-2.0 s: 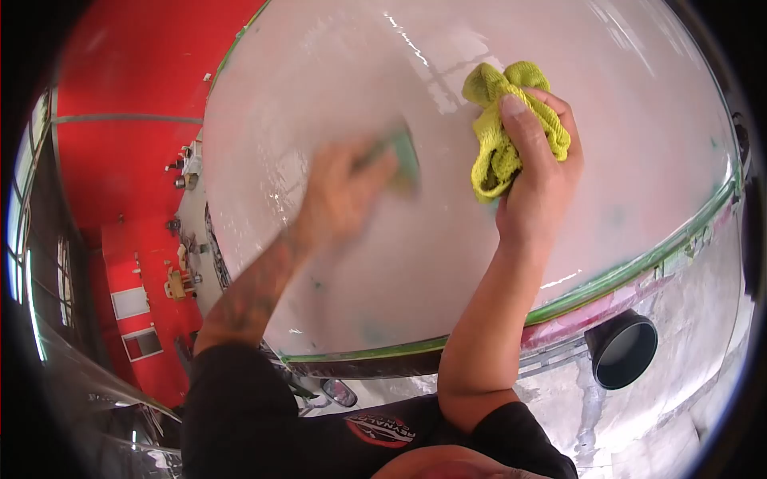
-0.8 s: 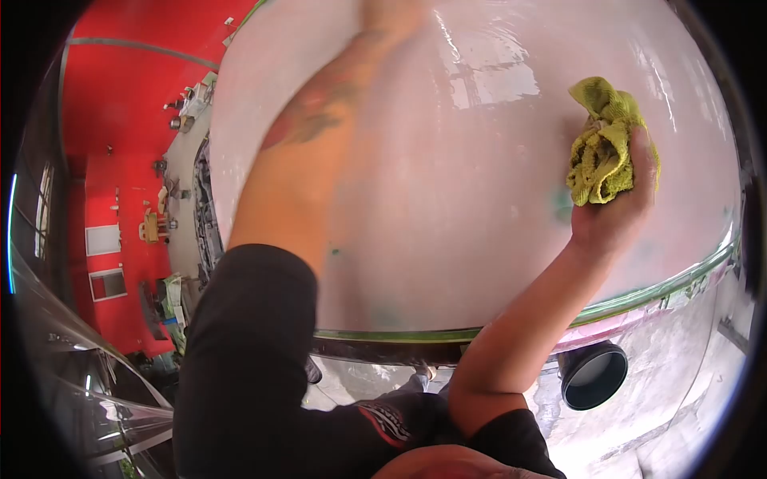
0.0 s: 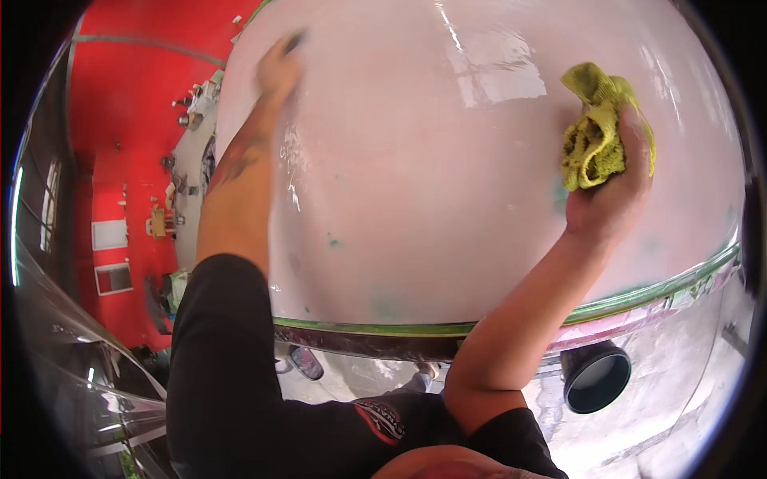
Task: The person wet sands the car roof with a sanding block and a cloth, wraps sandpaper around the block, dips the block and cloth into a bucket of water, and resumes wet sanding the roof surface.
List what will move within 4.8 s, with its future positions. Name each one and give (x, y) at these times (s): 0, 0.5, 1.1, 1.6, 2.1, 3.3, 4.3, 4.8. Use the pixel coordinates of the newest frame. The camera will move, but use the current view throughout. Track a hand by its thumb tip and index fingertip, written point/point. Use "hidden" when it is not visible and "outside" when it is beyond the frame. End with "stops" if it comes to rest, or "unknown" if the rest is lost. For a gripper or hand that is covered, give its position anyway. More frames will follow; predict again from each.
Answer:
green sanding block with sandpaper: (294, 42) hidden hidden (397, 262) (474, 87) (450, 277) (366, 178) (316, 175)
yellow-green cloth: (600, 128) (603, 133) (610, 134) (617, 143) (627, 149) (633, 153) (624, 184) (611, 188)
left hand: (290, 57)/(291, 39) outside (361, 10)/outside (360, 250)/(381, 227) (439, 119)/(465, 99) (415, 237)/(442, 228) (352, 207)/(357, 182) (314, 202)/(310, 175)
right hand: (629, 111)/(617, 96) (638, 116)/(620, 99) (658, 129)/(631, 96) (667, 145)/(643, 113) (670, 149)/(645, 116) (673, 151)/(643, 115) (683, 169)/(661, 129) (670, 187)/(654, 138)

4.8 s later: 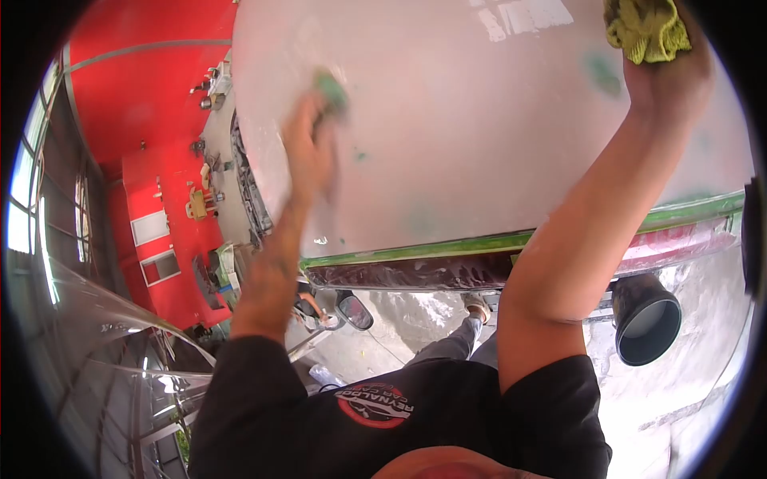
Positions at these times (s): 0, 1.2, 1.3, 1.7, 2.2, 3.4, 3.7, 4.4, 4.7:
green sanding block with sandpaper: (330, 93) (330, 235) (294, 184) (374, 232) (384, 195) (333, 50) (327, 44) outside (493, 171)
yellow-green cloth: (646, 26) outside outside outside (633, 2) (638, 5) (637, 5) (654, 19) (668, 27)
left hand: (332, 122)/(324, 95) (321, 239)/(315, 219) (296, 202)/(289, 183) (353, 228)/(356, 207) (357, 197)/(364, 171) (339, 72)/(328, 37) (336, 71)/(329, 36) (415, 3)/outside (462, 178)/(498, 154)

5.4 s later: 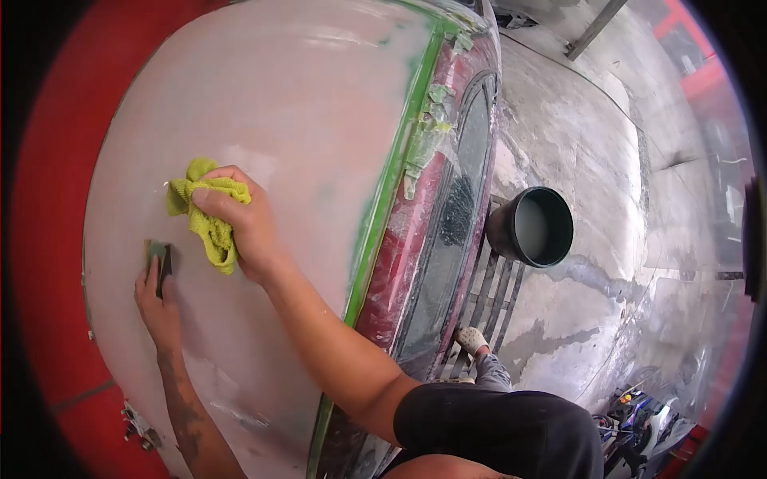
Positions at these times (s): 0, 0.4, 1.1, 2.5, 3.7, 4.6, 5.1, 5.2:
green sanding block with sandpaper: (157, 263) (249, 348) (148, 236) (308, 371) (301, 389) (275, 442) (256, 448) (239, 471)
yellow-green cloth: (206, 210) (207, 217) (212, 212) (351, 200) (348, 202) (356, 187) stops
left hand: (175, 293)/(160, 266) (248, 370)/(239, 348) (160, 256)/(149, 237) (322, 380)/(315, 365) (313, 403)/(307, 390) (291, 452)/(275, 446) (272, 457)/(253, 453) (257, 468)/(240, 466)
right hand: (199, 190)/(203, 184) (202, 192)/(205, 184) (207, 179)/(199, 180) (328, 222)/(340, 190) (330, 221)/(338, 190) (331, 205)/(344, 169) stops

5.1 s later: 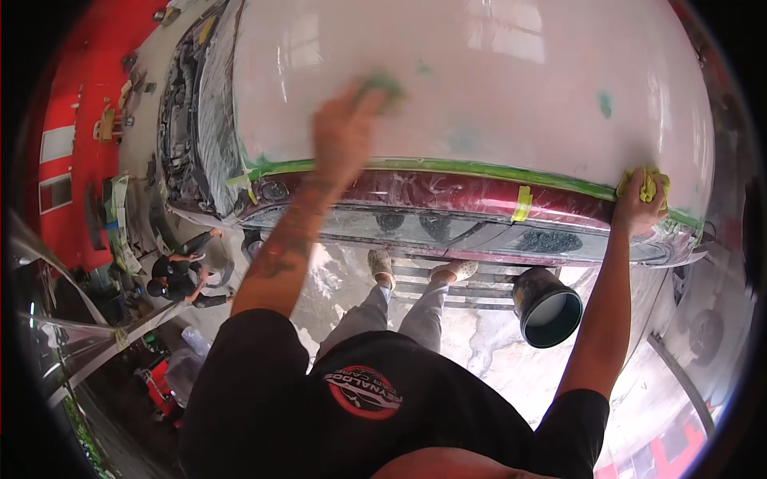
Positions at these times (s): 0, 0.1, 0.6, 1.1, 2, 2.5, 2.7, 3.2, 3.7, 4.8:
green sanding block with sandpaper: (380, 90) (287, 74) (249, 81) outside (646, 112) outside (681, 122) outside hidden outside
left hand: (365, 112)/(370, 87) (303, 96)/(300, 74) (262, 93)/(250, 81) (359, 20)/(354, 10) (616, 99)/(626, 96) (559, 5)/outside (669, 116)/(668, 113) outside outside outside

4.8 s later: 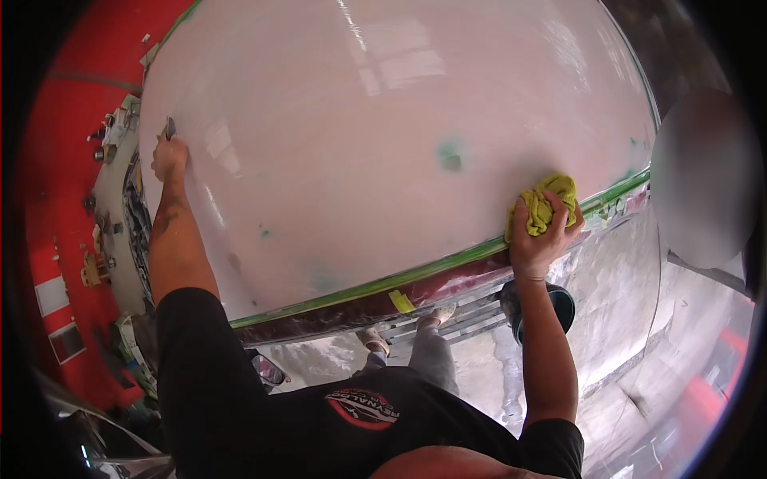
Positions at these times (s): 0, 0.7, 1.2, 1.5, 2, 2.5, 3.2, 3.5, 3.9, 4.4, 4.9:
green sanding block with sandpaper: (169, 128) (282, 32) (456, 34) (402, 68) (267, 164) (218, 247) (208, 287) (288, 270) (244, 257) (196, 275) (193, 247)
left hand: (176, 127)/(167, 121) (276, 55)/(282, 38) (441, 58)/(443, 49) (391, 96)/(397, 85) (280, 188)/(273, 172) (232, 263)/(221, 243) (227, 293)/(216, 277) (279, 287)/(269, 270) (253, 278)/(244, 265) (212, 287)/(197, 276) (193, 263)/(179, 251)
right hand: (523, 203)/(547, 191) (521, 203)/(546, 192) (522, 200)/(546, 190) (521, 197)/(545, 189) (523, 196)/(545, 186) (523, 191)/(548, 183) (526, 188)/(552, 181) stops

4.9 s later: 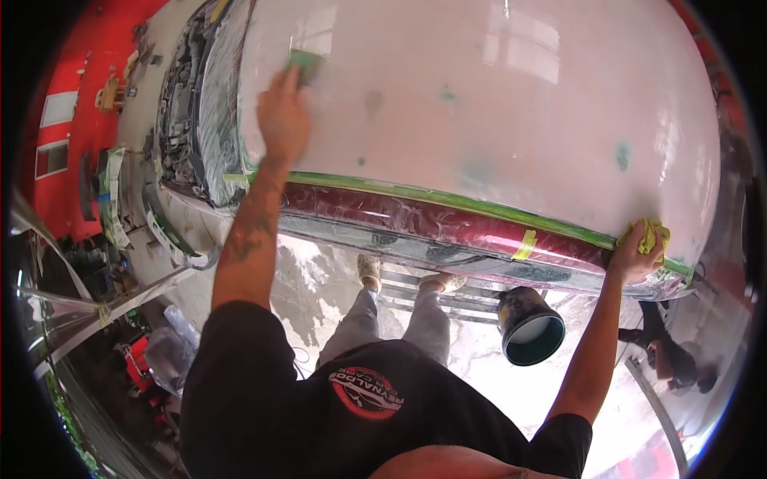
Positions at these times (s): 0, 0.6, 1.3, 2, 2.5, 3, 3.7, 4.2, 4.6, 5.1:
green sanding block with sandpaper: (303, 67) outside outside outside hidden hidden hidden hidden (622, 8) outside
left hand: (289, 84)/(281, 63) (333, 20)/(342, 2) outside outside outside outside outside outside (602, 2)/outside outside

